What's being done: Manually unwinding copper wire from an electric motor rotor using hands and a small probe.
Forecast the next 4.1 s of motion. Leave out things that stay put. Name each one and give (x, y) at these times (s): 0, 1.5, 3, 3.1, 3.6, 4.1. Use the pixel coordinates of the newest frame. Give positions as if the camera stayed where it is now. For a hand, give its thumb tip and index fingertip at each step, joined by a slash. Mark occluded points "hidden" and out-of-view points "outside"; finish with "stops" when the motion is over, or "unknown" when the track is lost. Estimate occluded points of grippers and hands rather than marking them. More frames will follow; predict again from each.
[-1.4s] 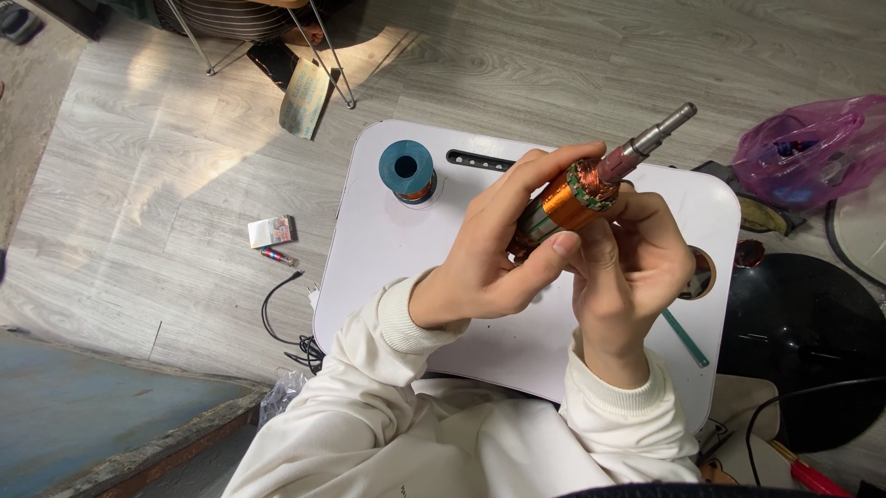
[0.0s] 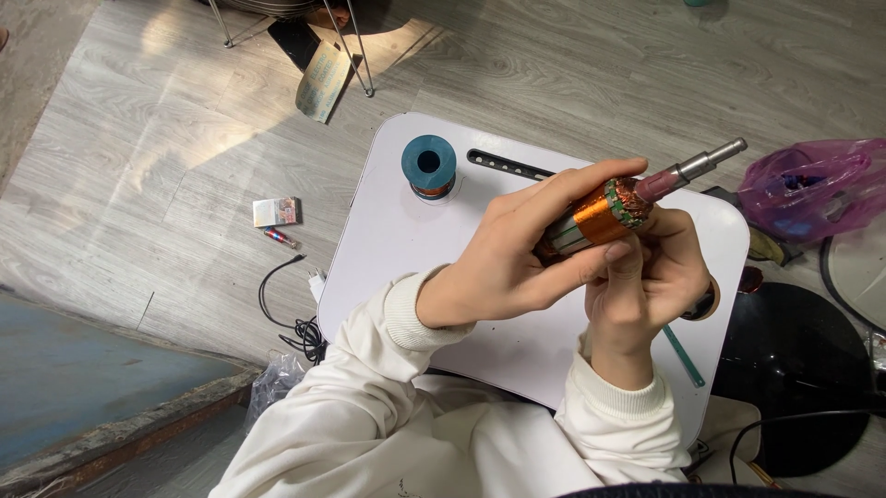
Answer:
copper-wound motor rotor with steel shaft: (609, 212) (626, 231) (635, 232) (626, 222) (598, 200) (610, 195)
left hand: (620, 249)/(633, 166) (609, 227)/(632, 184) (625, 235)/(639, 196) (602, 237)/(626, 190) (612, 239)/(616, 158) (612, 222)/(635, 166)
right hand: (625, 238)/(624, 233) (612, 261)/(648, 211) (665, 262)/(740, 213) (696, 250)/(789, 217) (638, 237)/(627, 210) (613, 221)/(633, 218)

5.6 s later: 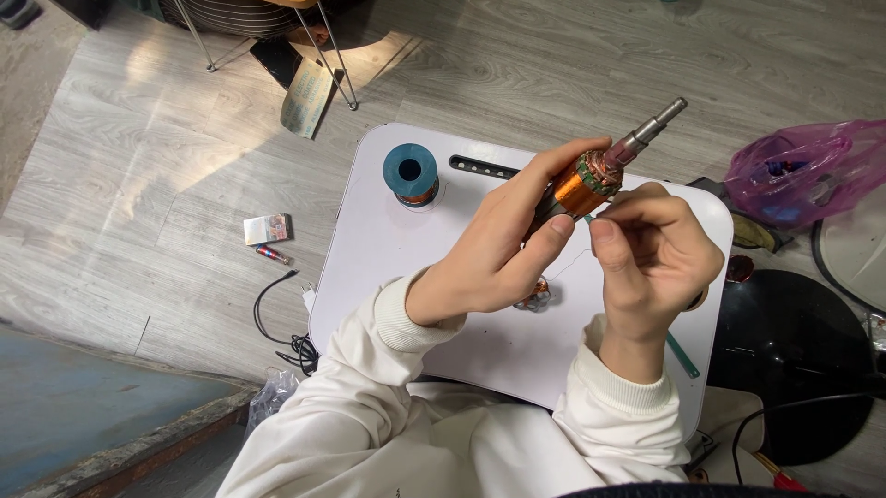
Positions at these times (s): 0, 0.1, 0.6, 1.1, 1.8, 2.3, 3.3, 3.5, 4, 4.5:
copper-wound motor rotor with steel shaft: (583, 185) (581, 186) (580, 191) (586, 188) (588, 190) (595, 191) (586, 192) (593, 193) (591, 192) (601, 186)
right hand: (601, 218)/(611, 219) (601, 218)/(612, 219) (590, 222)/(598, 219) (590, 220)/(595, 212) (590, 219)/(591, 220) (596, 226)/(597, 232) (595, 223)/(596, 239) (597, 222)/(595, 232) (592, 223)/(596, 239) (599, 213)/(602, 233)

